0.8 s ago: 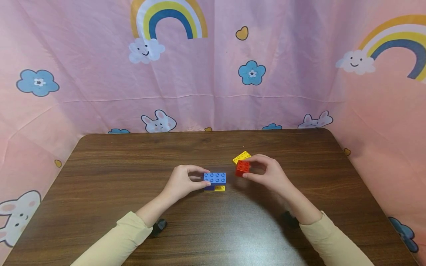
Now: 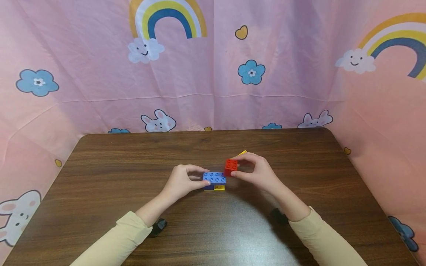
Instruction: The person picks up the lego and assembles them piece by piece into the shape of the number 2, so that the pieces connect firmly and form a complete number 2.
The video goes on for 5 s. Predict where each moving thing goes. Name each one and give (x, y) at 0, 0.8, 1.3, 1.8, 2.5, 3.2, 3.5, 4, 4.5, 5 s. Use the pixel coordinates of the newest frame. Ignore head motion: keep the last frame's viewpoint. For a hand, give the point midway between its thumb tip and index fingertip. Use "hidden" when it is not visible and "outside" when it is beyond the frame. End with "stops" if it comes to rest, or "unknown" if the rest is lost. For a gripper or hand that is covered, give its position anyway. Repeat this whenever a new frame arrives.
red square lego brick: (230, 167) (222, 169) (222, 170) stops
right hand: (224, 168) (215, 169) (215, 171) (214, 171) (213, 175) (210, 173) stops

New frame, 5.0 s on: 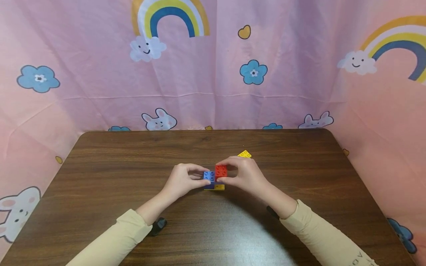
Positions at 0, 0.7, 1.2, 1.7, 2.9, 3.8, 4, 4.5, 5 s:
left hand: (203, 177) (203, 177) (203, 178) (203, 177) (212, 171) (211, 174) stops
right hand: (211, 173) (213, 175) (214, 177) (216, 177) (216, 175) (231, 160) (234, 156) (236, 152) (240, 149)

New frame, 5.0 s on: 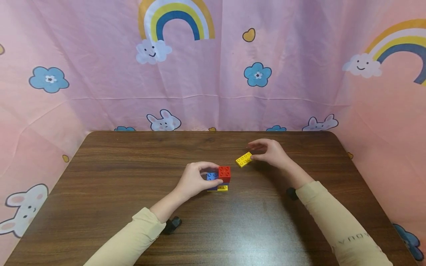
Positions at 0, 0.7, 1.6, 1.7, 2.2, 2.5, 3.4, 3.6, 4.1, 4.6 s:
right hand: (243, 151) (242, 153) (241, 157) stops

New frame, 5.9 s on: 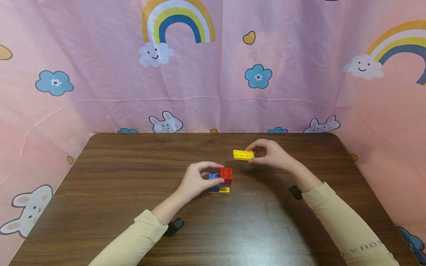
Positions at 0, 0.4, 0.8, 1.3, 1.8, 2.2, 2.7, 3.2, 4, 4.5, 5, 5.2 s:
flat yellow lego plate: (244, 154) (241, 155) (238, 157) (235, 158) (230, 162) (225, 166) (222, 169) (220, 171) stops
right hand: (241, 156) (239, 156) (235, 158) (232, 160) (228, 163) (223, 168) (220, 171) (218, 173) stops

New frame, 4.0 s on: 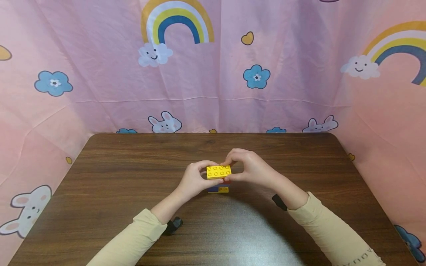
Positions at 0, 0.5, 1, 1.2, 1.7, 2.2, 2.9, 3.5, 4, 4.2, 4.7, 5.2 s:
left hand: (215, 174) (215, 174) (215, 173) (215, 173) (215, 173) (215, 174) (215, 173) (214, 173) (214, 174) (214, 174) (208, 177) (203, 178)

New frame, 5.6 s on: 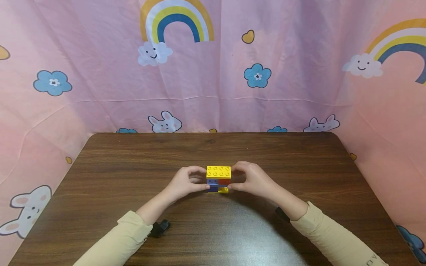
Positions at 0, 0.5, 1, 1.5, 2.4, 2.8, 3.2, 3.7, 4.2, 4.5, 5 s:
red square lego brick: (224, 181) (224, 180) (224, 175) (226, 169) (229, 160) stops
flat yellow lego plate: (218, 172) (218, 171) (219, 165) (220, 159) (224, 152) (224, 151) (223, 150) (223, 152) stops
blue and yellow lego stack: (217, 186) (217, 186) (217, 183) (218, 181) (221, 176) stops
left hand: (202, 179) (202, 178) (201, 175) (203, 172) (207, 169) stops
right hand: (222, 180) (222, 180) (221, 177) (222, 173) (226, 167) stops

